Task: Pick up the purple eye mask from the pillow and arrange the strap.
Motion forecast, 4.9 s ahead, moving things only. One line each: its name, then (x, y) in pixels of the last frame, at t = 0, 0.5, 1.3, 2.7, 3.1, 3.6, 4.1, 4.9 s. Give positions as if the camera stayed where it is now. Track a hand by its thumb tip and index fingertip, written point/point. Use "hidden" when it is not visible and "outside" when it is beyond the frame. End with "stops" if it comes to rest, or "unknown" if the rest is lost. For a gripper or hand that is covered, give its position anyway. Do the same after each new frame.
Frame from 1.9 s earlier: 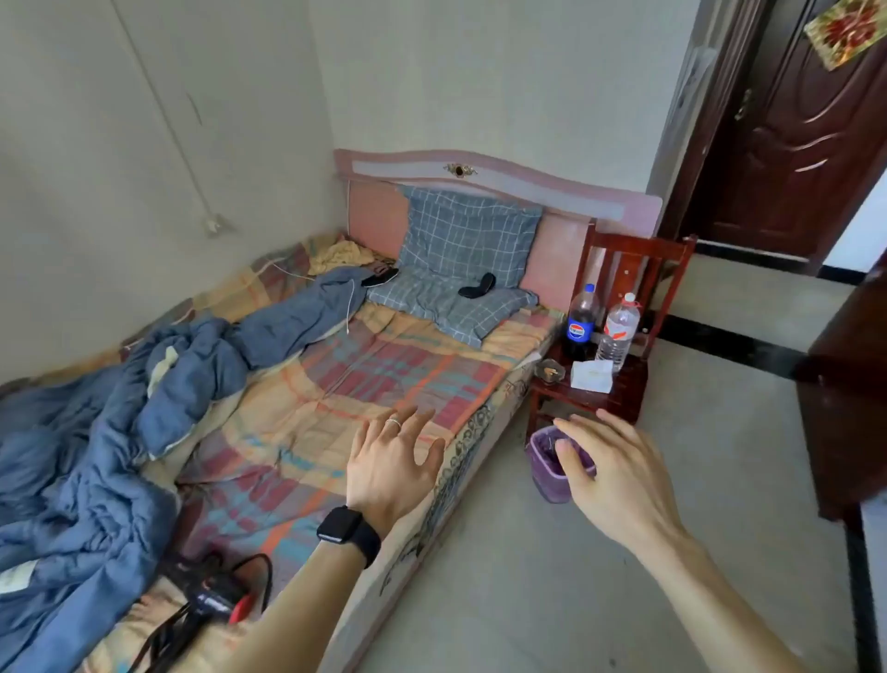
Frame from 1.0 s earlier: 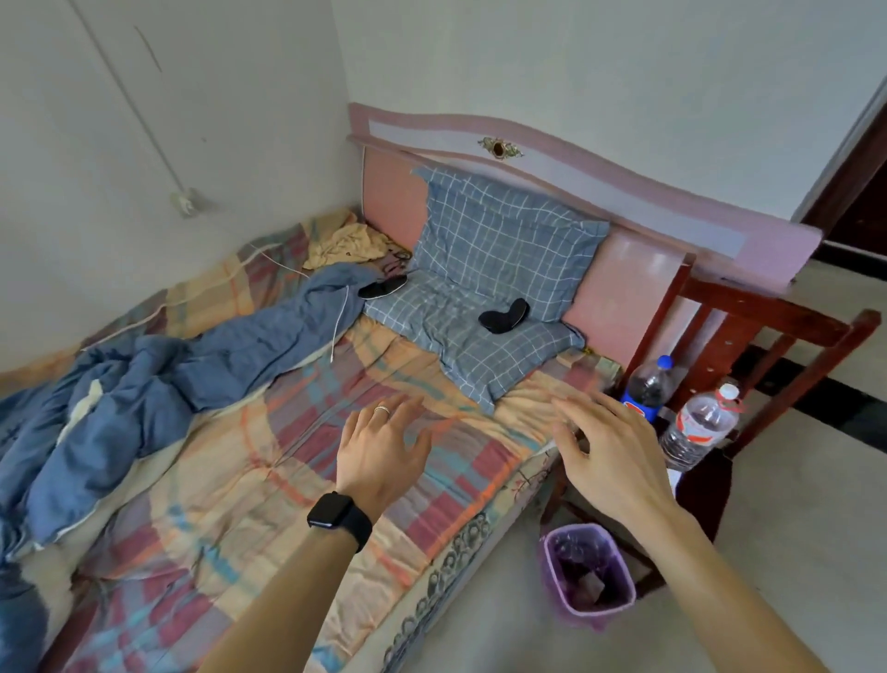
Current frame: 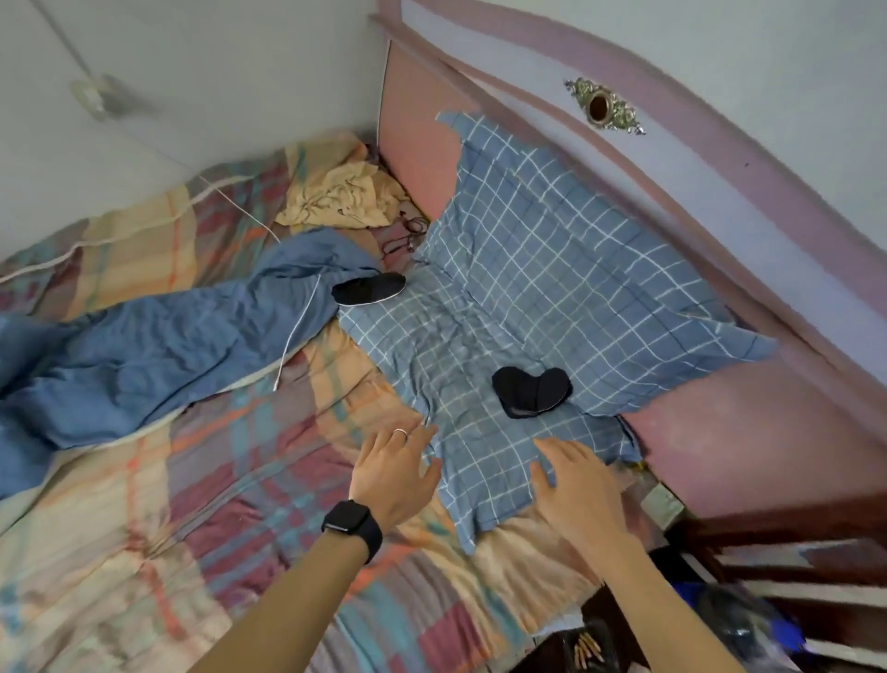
purple eye mask with black lining: (532, 391) (530, 385) (374, 531) outside outside outside outside outside
left hand: (439, 457)/(433, 422) (497, 466)/(488, 434) (367, 514)/(363, 494) outside outside outside outside outside
right hand: (535, 464)/(538, 441) (560, 415)/(535, 387) (388, 520)/(373, 507) outside outside outside outside outside

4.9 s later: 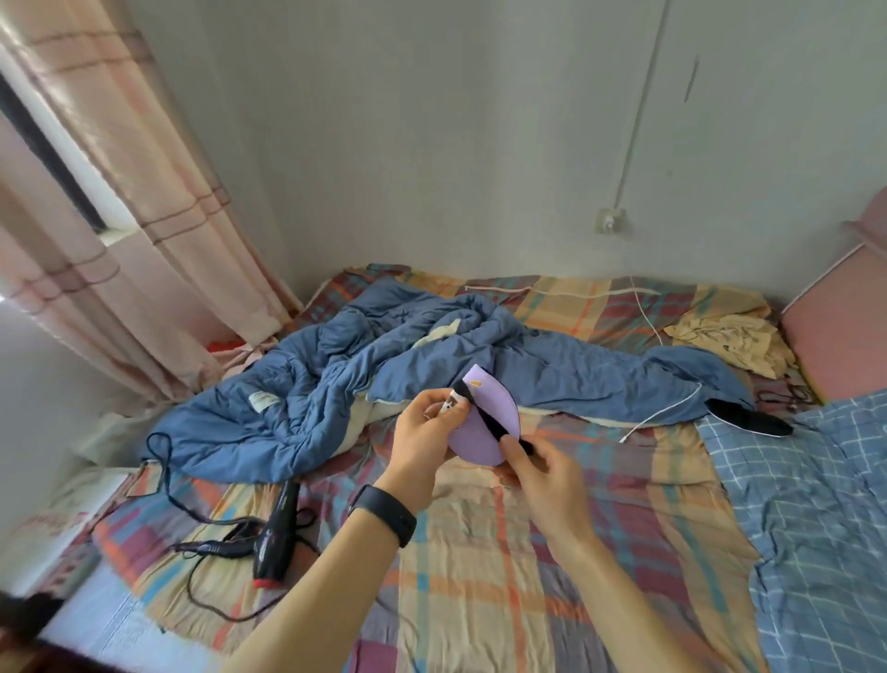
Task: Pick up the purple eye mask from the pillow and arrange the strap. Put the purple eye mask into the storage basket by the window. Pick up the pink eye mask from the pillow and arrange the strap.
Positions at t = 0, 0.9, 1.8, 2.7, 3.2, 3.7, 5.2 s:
purple eye mask with black lining: (482, 416) outside outside outside outside outside hidden
left hand: (467, 402)/(464, 403) outside outside outside outside outside outside
right hand: (506, 438)/(500, 454) outside outside outside outside outside outside

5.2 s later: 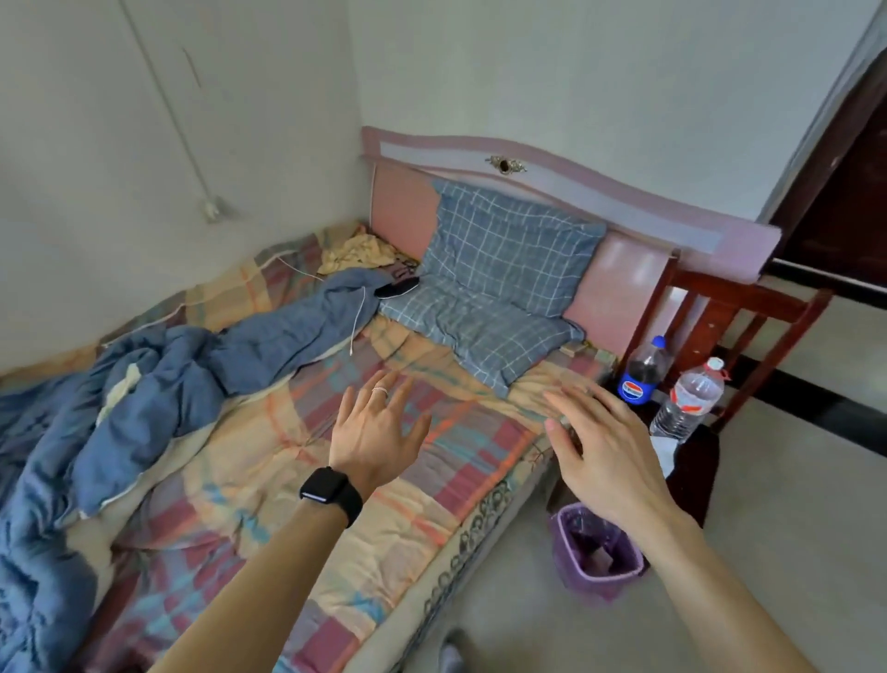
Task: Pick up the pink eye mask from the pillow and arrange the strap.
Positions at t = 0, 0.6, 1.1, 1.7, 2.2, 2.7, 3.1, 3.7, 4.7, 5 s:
pink eye mask with black lining: (396, 287) (396, 287) (396, 287) (396, 287) (438, 285) (444, 279) (414, 306) (361, 304) (307, 302) (325, 291)
left hand: (427, 410)/(411, 372) (431, 271)/(421, 256) (429, 272)/(419, 269) (423, 296)/(413, 291) (432, 280)/(433, 273) (428, 275)/(431, 265) (409, 295)/(409, 283) (351, 291)/(354, 294) (290, 287)/(295, 285) (307, 271)/(312, 267)
right hand: (556, 421)/(551, 396) (502, 265)/(501, 261) (478, 276)/(477, 275) (472, 325)/(469, 318) (462, 293)/(466, 301) (447, 249)/(436, 267) (426, 299)/(427, 300) (397, 301)/(393, 319) (401, 278)/(399, 288) (351, 292)/(347, 289)

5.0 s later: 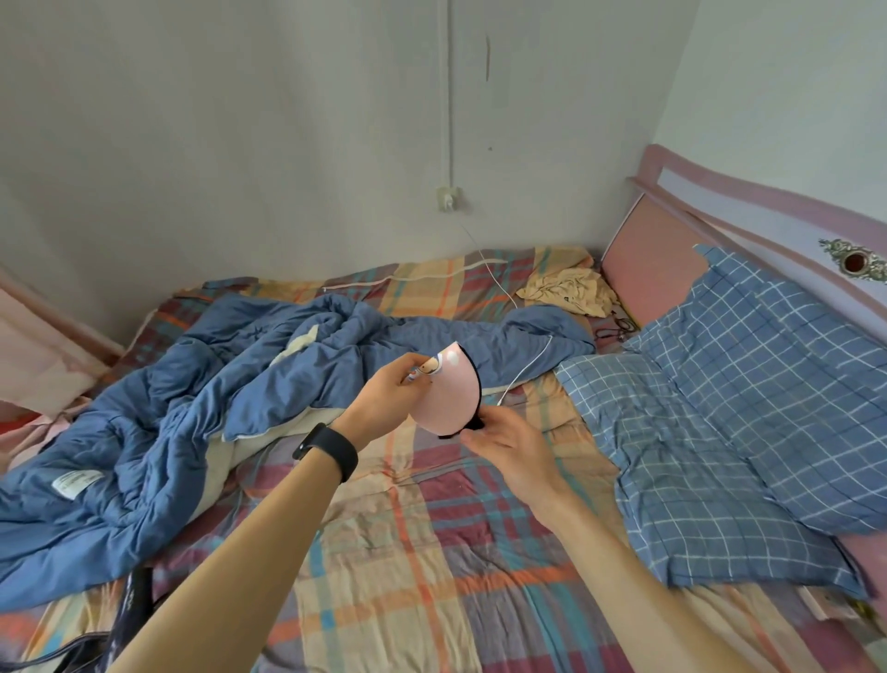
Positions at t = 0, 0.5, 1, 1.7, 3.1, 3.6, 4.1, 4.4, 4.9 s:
pink eye mask with black lining: (446, 393) (402, 374) (413, 386) (412, 400) (483, 425) (463, 420) (431, 490) (383, 557) outside
left hand: (427, 371)/(438, 366) (377, 367)/(383, 359) (390, 380)/(397, 375) (389, 385)/(399, 381) (461, 401)/(470, 403) (439, 413)/(449, 416) (409, 466)/(412, 476) (348, 549)/(356, 562) outside
right hand: (462, 432)/(467, 415) (492, 434)/(508, 446) (542, 421)/(536, 415) (482, 451)/(495, 458) (486, 423)/(492, 443) (478, 432)/(481, 447) (466, 492)/(462, 495) (429, 551)/(425, 548) outside

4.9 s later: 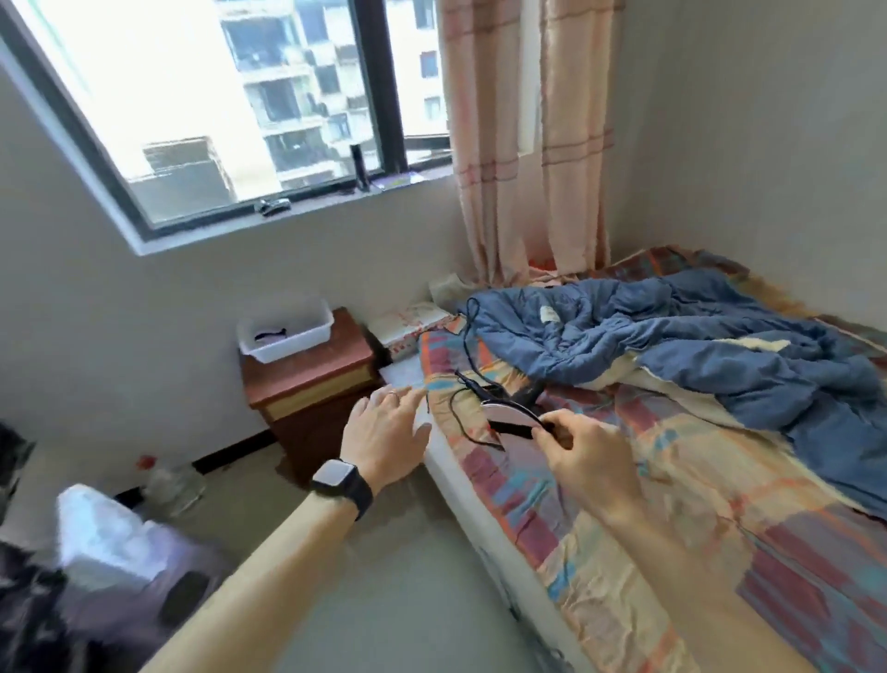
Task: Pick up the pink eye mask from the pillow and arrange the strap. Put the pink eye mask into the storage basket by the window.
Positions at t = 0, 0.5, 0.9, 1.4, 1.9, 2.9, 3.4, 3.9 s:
pink eye mask with black lining: (514, 430) (250, 346) (191, 294) (206, 268) (236, 294) (287, 329) stops
left hand: (430, 419)/(424, 383) (140, 386)/(127, 356) (83, 353)/(69, 327) (127, 313)/(118, 298) (186, 317)/(184, 310) (237, 330)/(233, 318) (236, 327)/(234, 316) (212, 284)/(216, 273)
right hand: (537, 430)/(536, 428) (276, 342)/(278, 336) (221, 292)/(223, 287) (223, 269)/(225, 265) (245, 292)/(249, 293) (297, 320)/(301, 323) (291, 314)/(298, 315) (235, 270)/(238, 267)

